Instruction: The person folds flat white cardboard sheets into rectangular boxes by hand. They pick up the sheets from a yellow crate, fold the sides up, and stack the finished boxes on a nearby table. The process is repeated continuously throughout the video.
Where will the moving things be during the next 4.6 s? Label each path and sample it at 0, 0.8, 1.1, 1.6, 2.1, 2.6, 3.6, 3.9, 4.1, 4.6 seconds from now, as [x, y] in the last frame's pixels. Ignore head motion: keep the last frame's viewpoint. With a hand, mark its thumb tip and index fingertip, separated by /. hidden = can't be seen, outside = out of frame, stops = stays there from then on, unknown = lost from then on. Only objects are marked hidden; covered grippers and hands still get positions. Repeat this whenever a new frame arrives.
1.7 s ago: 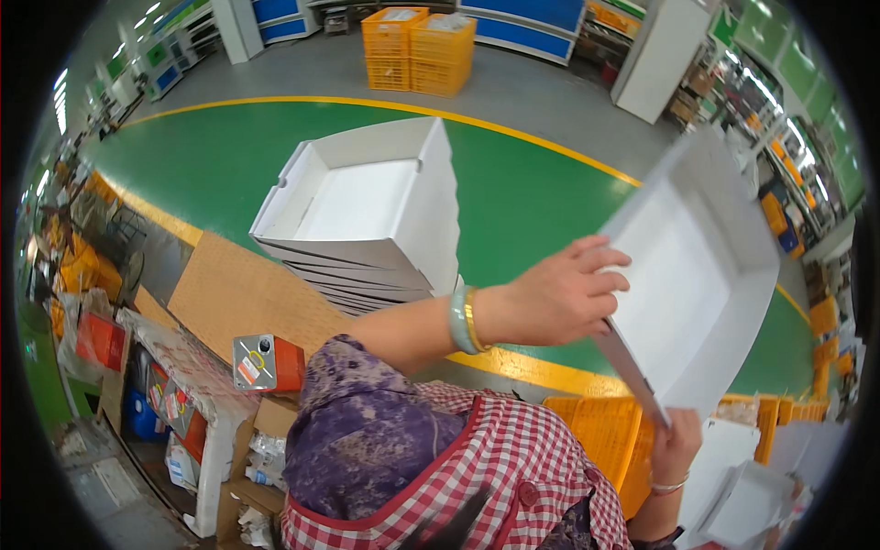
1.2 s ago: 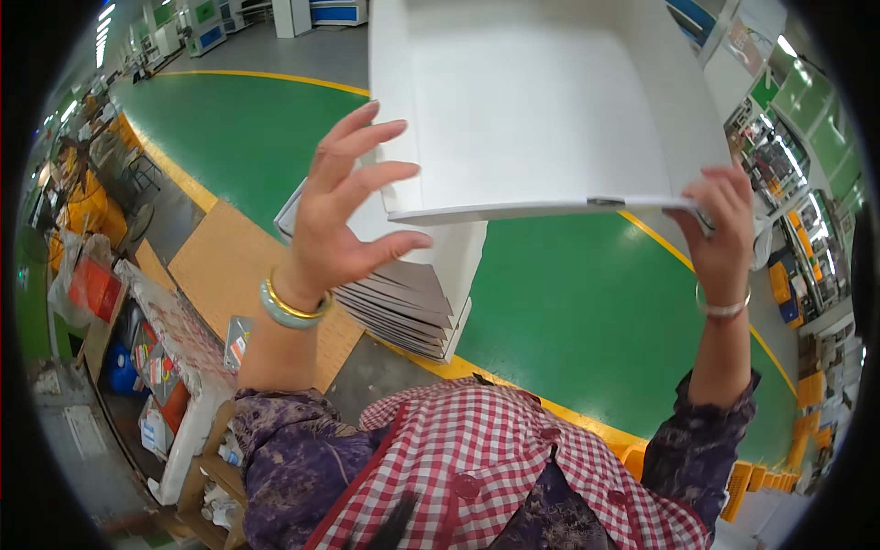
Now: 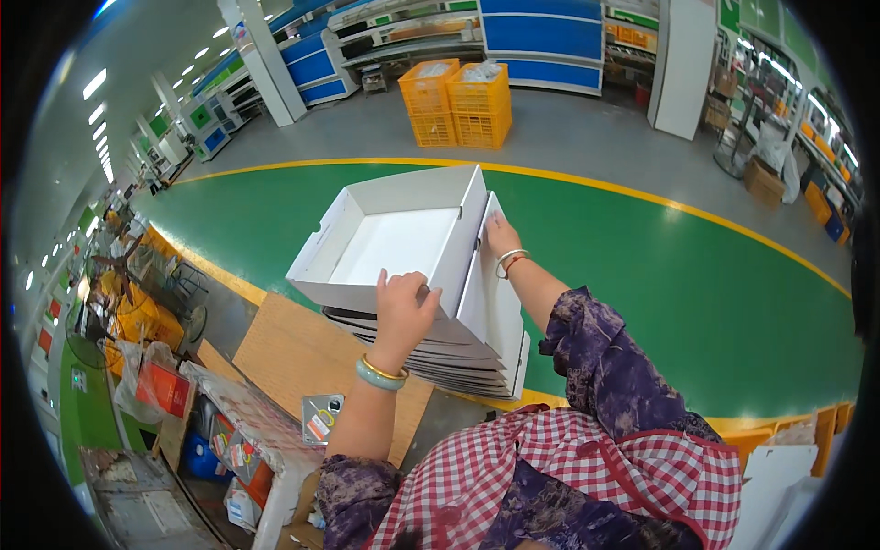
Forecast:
white cardboard box: [396, 247] [403, 260] [410, 266] [415, 275] [393, 261] [441, 207] stops
white die-cut cardboard box blank: [773, 488] [773, 488] [773, 488] [773, 488] [773, 488] [773, 488] [749, 490] [749, 481] [752, 482] [756, 471]
left hand: [438, 294]/[426, 283] [473, 260]/[477, 249] [355, 219]/[340, 211] [328, 238]/[326, 233] [321, 239]/[316, 229] [565, 171]/[571, 154] [732, 416]/[726, 409] [741, 405]/[742, 401] [761, 408]/[764, 405] [773, 382]/[775, 385]
right hand: [489, 217]/[495, 208] [491, 233]/[496, 226] [491, 228]/[500, 226] [480, 232]/[504, 228] [480, 236]/[498, 236] [677, 403]/[679, 398] [679, 547]/outside [680, 545]/[675, 549] outside outside

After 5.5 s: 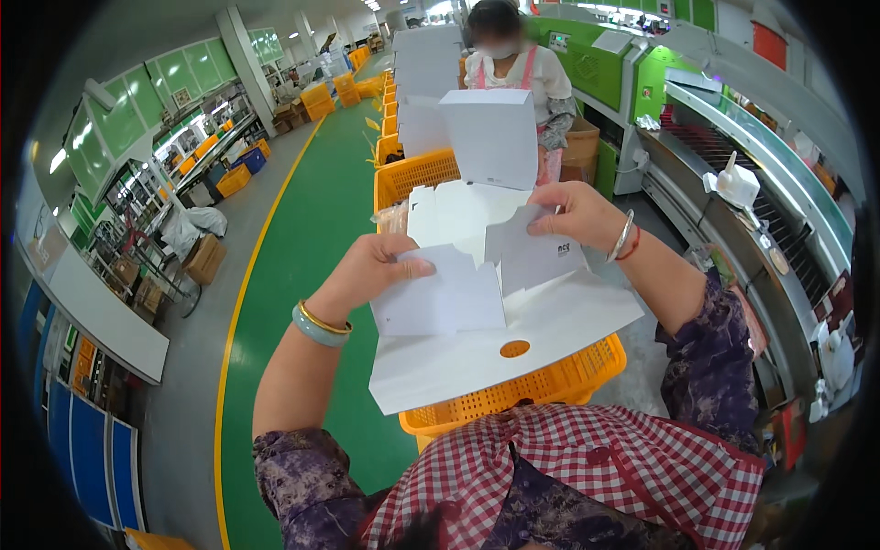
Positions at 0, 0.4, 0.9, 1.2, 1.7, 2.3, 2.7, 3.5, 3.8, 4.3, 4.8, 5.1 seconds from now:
white die-cut cardboard box blank: [481, 282] [514, 291] [514, 338] [507, 355] [480, 367] [517, 361] [529, 355] [425, 360] [451, 374] [455, 382] [467, 377] [465, 379]
left hand: [428, 269]/[422, 266] [474, 299]/[466, 296] [486, 359]/[469, 359] [452, 383]/[438, 371] [429, 425]/[430, 411] [460, 421]/[453, 417] [448, 375]/[442, 379] [313, 309]/[318, 323] [375, 336]/[378, 345] [391, 401]/[390, 367] [420, 412]/[406, 376] [422, 424]/[410, 394]
right hand: [535, 232]/[527, 220] [549, 267]/[544, 246] [560, 355]/[565, 341] [560, 378]/[568, 368] [558, 404]/[565, 396] [617, 364]/[609, 365] [617, 320]/[613, 320] [562, 355]/[518, 283] [518, 336]/[509, 319] [517, 328]/[514, 320] [537, 377]/[537, 344] [536, 370]/[536, 345]

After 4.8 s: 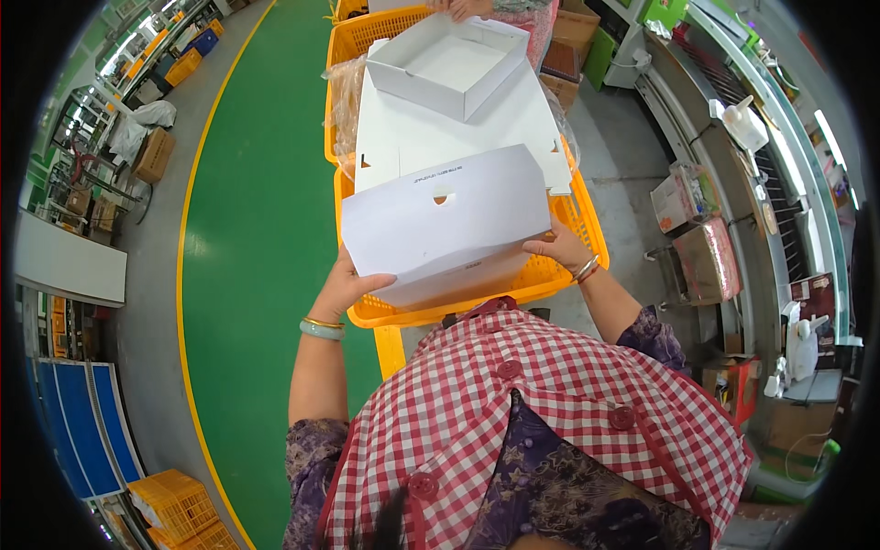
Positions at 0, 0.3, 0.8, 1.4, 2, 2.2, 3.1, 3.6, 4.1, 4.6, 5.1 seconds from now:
white die-cut cardboard box blank: [450, 236] [447, 239] [442, 236] [447, 235] [444, 241] [444, 238] [437, 253] [431, 254] [435, 276] [443, 286] [425, 297]
left hand: [391, 279]/[375, 236] [394, 293]/[379, 258] [393, 278]/[368, 255] [378, 271]/[351, 256] [371, 269]/[359, 259] [368, 264]/[355, 252] [420, 224]/[407, 206] [419, 204]/[415, 215] [441, 231]/[428, 227] [396, 269]/[382, 279] [377, 249]/[350, 262]
right hand: [526, 245]/[525, 208] [523, 238]/[524, 210] [521, 232]/[529, 208] [515, 225]/[531, 209] [514, 230]/[529, 211] [513, 232]/[528, 212] [502, 255]/[519, 228] [495, 271]/[513, 242] [496, 288]/[517, 257] [512, 274]/[515, 262] [488, 273]/[493, 243]

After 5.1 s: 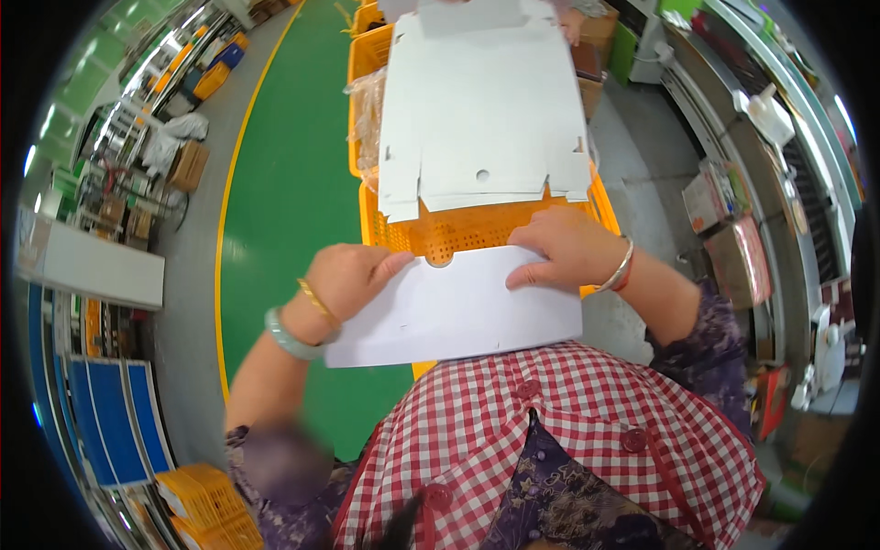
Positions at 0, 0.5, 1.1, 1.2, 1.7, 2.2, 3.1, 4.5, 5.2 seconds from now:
white die-cut cardboard box blank: [454, 305] [431, 420] [396, 230] [414, 249] [420, 246] [418, 240] [425, 231] stops
left hand: [407, 260]/[383, 272] [273, 397]/[242, 405] [426, 362]/[417, 360] [433, 362]/[423, 360] [426, 361]/[419, 357] [429, 355]/[425, 348] [439, 354]/[433, 343] [432, 364]/[426, 364] [435, 370]/[427, 370]
right hand: [513, 281]/[519, 252] [557, 395]/[527, 334] [508, 320]/[505, 318] [508, 327]/[504, 326] [514, 317]/[510, 307] [509, 314]/[514, 297] [536, 303]/[528, 302] [534, 315]/[532, 312] [542, 315]/[536, 313]

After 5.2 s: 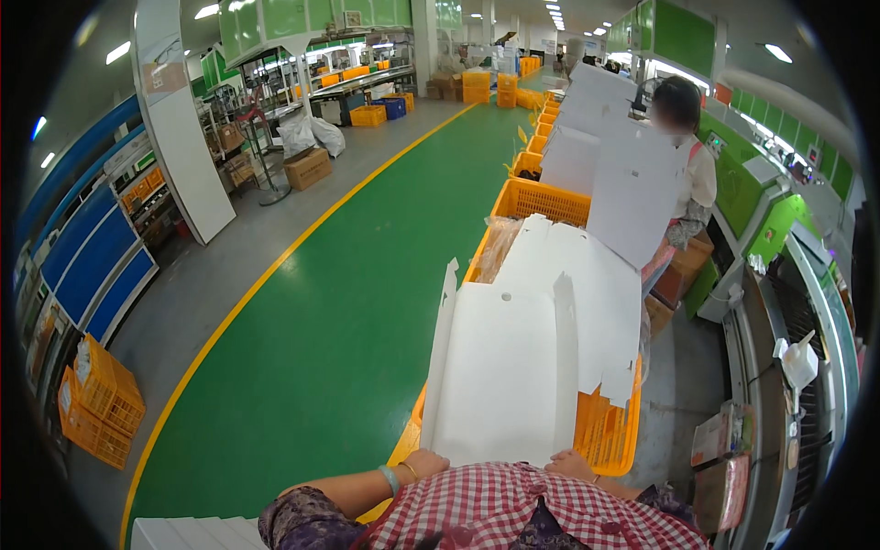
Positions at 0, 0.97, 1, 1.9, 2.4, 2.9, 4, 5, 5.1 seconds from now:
white die-cut cardboard box blank: [502, 374] [505, 378] [507, 378] [502, 378] [521, 383] [537, 392] [484, 478] [494, 497] [494, 500]
left hand: [447, 473]/[438, 470] [453, 469]/[446, 465] [448, 469]/[442, 465] [451, 469]/[448, 467] [490, 479]/[487, 475] [511, 470]/[517, 461] [360, 406]/[355, 396] [463, 460]/[456, 439] [464, 456]/[459, 437]
right hand: [549, 474]/[545, 471] [537, 472]/[539, 467] [537, 472]/[539, 468] [516, 473]/[524, 468] [462, 399]/[472, 403] [484, 397]/[492, 392] [611, 426]/[601, 429] [531, 470]/[537, 436] [532, 470]/[533, 437]

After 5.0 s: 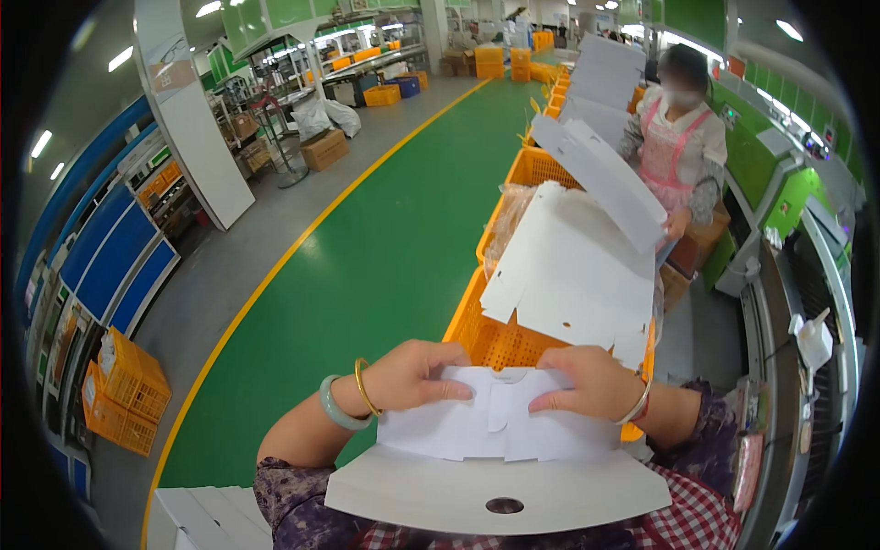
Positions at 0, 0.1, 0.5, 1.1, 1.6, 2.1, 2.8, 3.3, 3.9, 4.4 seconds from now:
white die-cut cardboard box blank: [498, 440] [498, 443] [494, 444] [529, 427] [526, 437] [516, 451] [530, 450] [535, 445] [533, 439] [528, 411]
left hand: [468, 399]/[463, 380] [468, 394]/[464, 377] [444, 405]/[445, 390] [495, 396]/[510, 384] [496, 393]/[508, 382] [498, 401]/[502, 389] [516, 404]/[513, 397] [523, 393]/[517, 389] [521, 391]/[512, 387] [444, 367]/[439, 348]
right hand: [535, 413]/[542, 379] [536, 412]/[539, 380] [528, 405]/[535, 373] [551, 336]/[559, 317] [542, 377]/[556, 351] [550, 386]/[559, 375] [560, 392]/[569, 381] [566, 385]/[575, 380] [566, 390]/[570, 386] [604, 366]/[610, 356]

